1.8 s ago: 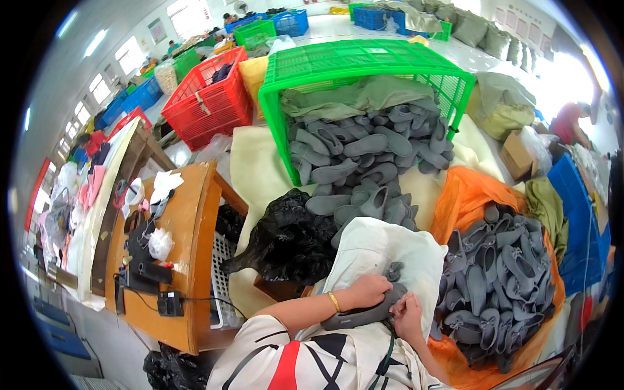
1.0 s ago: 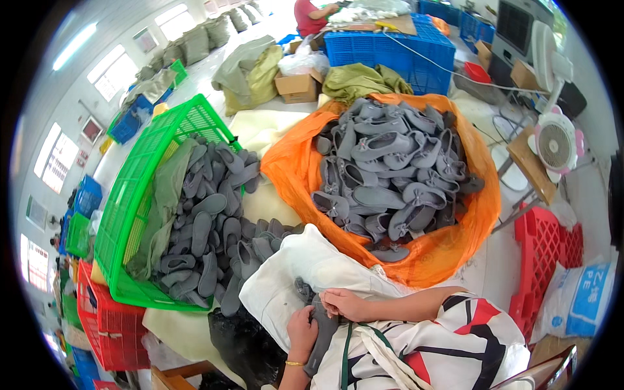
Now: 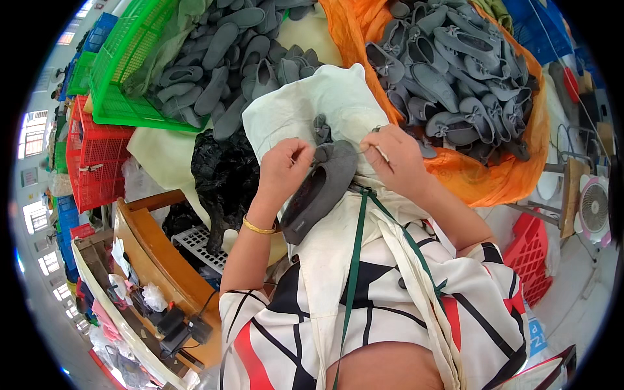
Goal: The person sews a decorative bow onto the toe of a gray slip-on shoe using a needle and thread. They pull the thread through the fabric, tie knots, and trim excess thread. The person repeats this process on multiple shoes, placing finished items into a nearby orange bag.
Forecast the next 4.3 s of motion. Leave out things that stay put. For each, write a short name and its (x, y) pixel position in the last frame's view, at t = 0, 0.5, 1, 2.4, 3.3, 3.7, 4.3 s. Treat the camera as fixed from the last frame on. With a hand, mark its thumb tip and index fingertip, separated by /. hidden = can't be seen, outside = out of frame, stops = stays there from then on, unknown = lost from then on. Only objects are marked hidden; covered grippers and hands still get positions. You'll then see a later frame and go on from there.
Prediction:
gray slip-on shoe: (322, 190) (325, 188) (332, 182) (326, 186) stops
sewing needle with thread: (373, 142) (381, 165) (373, 153) (455, 111) (471, 113) (361, 155) (336, 152)
left hand: (316, 154)/(312, 153) (329, 163)/(325, 168) (321, 157)/(322, 166) (322, 167)/(318, 169) (323, 159)/(319, 157) (329, 164)/(322, 173) (326, 168)/(326, 174)
right hand: (364, 153)/(367, 148) (383, 170)/(387, 167) (372, 164)/(372, 160) (469, 108)/(467, 114) (482, 110)/(481, 109) (361, 165)/(363, 159) (344, 158)/(341, 154)

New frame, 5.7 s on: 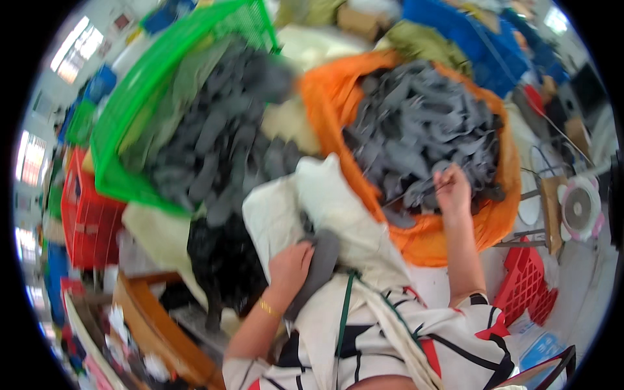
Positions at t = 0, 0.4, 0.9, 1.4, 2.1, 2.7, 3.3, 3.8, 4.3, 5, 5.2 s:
gray slip-on shoe: (315, 271) (302, 268) (312, 270) (315, 272) (320, 269) (320, 279) (334, 266) (329, 254) (330, 254) (303, 255) (301, 260)
sewing needle with thread: (439, 174) (452, 158) (495, 133) (326, 234) (337, 237) hidden hidden hidden hidden hidden hidden
small black thread snips: (344, 269) (344, 269) (344, 269) (344, 269) (354, 257) (326, 244) hidden hidden hidden (332, 271) (332, 271)
left hand: (312, 251)/(310, 250) (308, 246)/(305, 246) (312, 246)/(309, 247) (310, 243)/(307, 244) (312, 240)/(314, 243) (312, 241)/(314, 243) (318, 239)/(317, 241) (328, 250)/(327, 249) (328, 258)/(321, 258) (312, 277)/(313, 262) (312, 266)/(313, 254)
right hand: (454, 165)/(455, 173) (459, 154)/(457, 157) (490, 134)/(488, 139) (341, 240)/(338, 235) (361, 263)/(362, 256) (327, 248)/(336, 240) (335, 255)/(336, 243) (359, 222)/(359, 215) (430, 159)/(426, 161) (334, 235)/(336, 236) (325, 244)/(332, 240)

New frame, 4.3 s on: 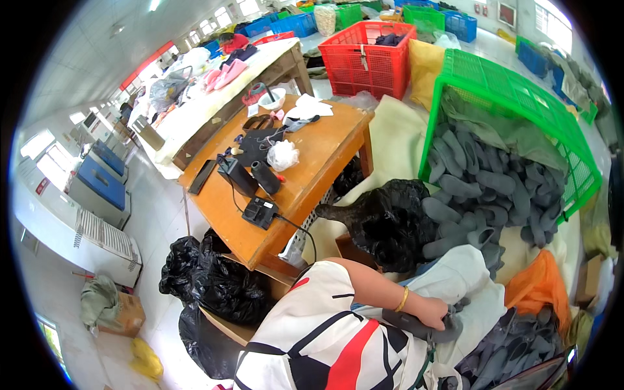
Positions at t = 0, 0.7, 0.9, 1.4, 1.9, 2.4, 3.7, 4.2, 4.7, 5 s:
gray slip-on shoe: (424, 327) (428, 306) (426, 306) (429, 302) (472, 375) (463, 379) (463, 379) (463, 379) (463, 379) (474, 389)
small gray fabric bow: hidden hidden hidden hidden (466, 302) (472, 300) (432, 324) (433, 293) stops
left hand: (435, 331)/(432, 324) (429, 325)/(441, 323) (444, 325)/(450, 322) (450, 325)/(452, 325) (467, 299)/(464, 296) (469, 298)/(470, 297) (427, 328)/(429, 326) (435, 300)/(434, 297) stops
right hand: (504, 386)/(502, 383) (465, 334)/(459, 334) (460, 330)/(458, 333) (465, 337)/(458, 339) (494, 378)/(493, 372) (475, 335)/(466, 331) (445, 339)/(444, 339) (420, 378)/(424, 377) (429, 375)/(429, 374) (455, 385)/(452, 384)

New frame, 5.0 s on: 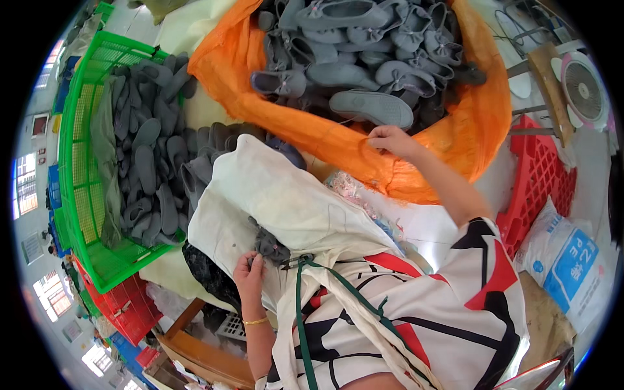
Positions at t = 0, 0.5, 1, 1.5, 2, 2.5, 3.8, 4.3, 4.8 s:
gray slip-on shoe: (371, 107) (386, 112) stops
small gray fabric bow: (252, 261) (249, 259) (272, 271) (272, 283) (277, 287) (276, 289) (235, 269) (234, 266) (239, 263)
sewing needle with thread: hidden hidden (276, 243) (273, 275) (275, 279) (273, 280) hidden hidden hidden
left hand: (257, 257)/(257, 255) (256, 255)/(254, 250) (272, 277)/(264, 271) (271, 285)/(262, 282) (276, 289)/(267, 286) (286, 292)/(277, 287) (245, 265)/(242, 262) (242, 260)/(240, 259) (246, 258)/(243, 255)
right hand: (366, 146)/(367, 149) (363, 151)/(366, 153) (281, 244)/(279, 244) (282, 272)/(275, 272) (281, 279)/(281, 280) (279, 287)/(272, 272) (400, 137)/(402, 133) (401, 140)/(398, 139) (426, 136)/(424, 136)

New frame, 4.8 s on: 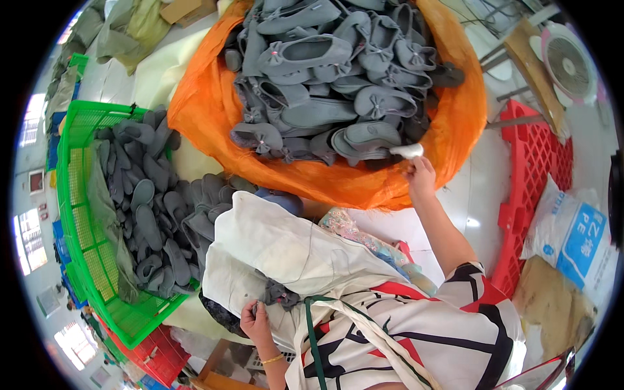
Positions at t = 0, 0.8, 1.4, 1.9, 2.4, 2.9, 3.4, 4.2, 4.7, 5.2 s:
small gray fabric bow: (254, 310) (257, 311) (257, 311) (267, 305) (274, 315) (267, 325) (279, 316) (279, 309) (289, 313) (285, 309)
sewing needle with thread: hidden hidden hidden hidden (270, 314) (256, 335) (276, 197) (351, 151) (290, 306) (282, 303)
white insole-shaped label with handwriting: (407, 151) (371, 125) (373, 125) (368, 130) stops
left hand: (260, 304)/(257, 302) (261, 307)/(257, 305) (261, 306)/(259, 304) (270, 303)/(268, 301) (281, 313)/(273, 307) (280, 314)/(273, 310) (280, 313)/(276, 313) (281, 309)/(280, 307) (288, 313)/(292, 309) (284, 310)/(289, 307)
right hand: (414, 157)/(413, 157) (383, 157)/(383, 158) (391, 157)/(392, 158) (293, 225)/(293, 224) (274, 314)/(271, 313) (266, 344)/(268, 342) (277, 194)/(287, 204) (359, 146)/(355, 140) (292, 310)/(294, 303) (287, 307)/(287, 303)

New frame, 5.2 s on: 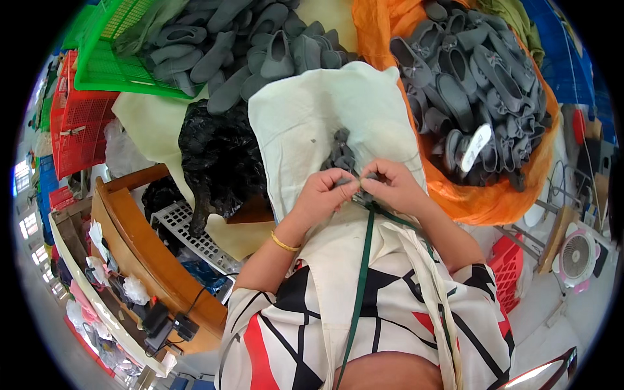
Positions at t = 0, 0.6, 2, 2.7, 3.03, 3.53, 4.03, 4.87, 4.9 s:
gray slip-on shoe: (278, 57) (277, 50) (292, 156) (300, 176) (301, 178) (303, 167) (315, 170) stops
small gray fabric bow: (353, 185) (375, 135) (319, 179) (313, 192) (303, 191) (303, 188) (321, 185) (328, 187) (328, 187)
sewing needle with thread: (361, 177) (384, 133) (330, 181) (325, 178) (348, 170) (500, 167) (391, 159) (335, 172) (335, 172)
left hand: (355, 185)/(355, 188) (286, 63)/(285, 60) (291, 165)/(295, 163) (304, 170)/(308, 165) (308, 172)/(306, 163) (305, 173)/(311, 163) (320, 165)/(320, 156) (323, 169)/(325, 162) (323, 169)/(325, 162)
right hand: (365, 184)/(362, 182) (385, 131)/(385, 130) (331, 187)/(336, 179) (330, 183)/(328, 175) (357, 169)/(352, 167) (510, 165)/(507, 168) (395, 161)/(391, 162) (349, 178)/(343, 173) (349, 178)/(343, 174)

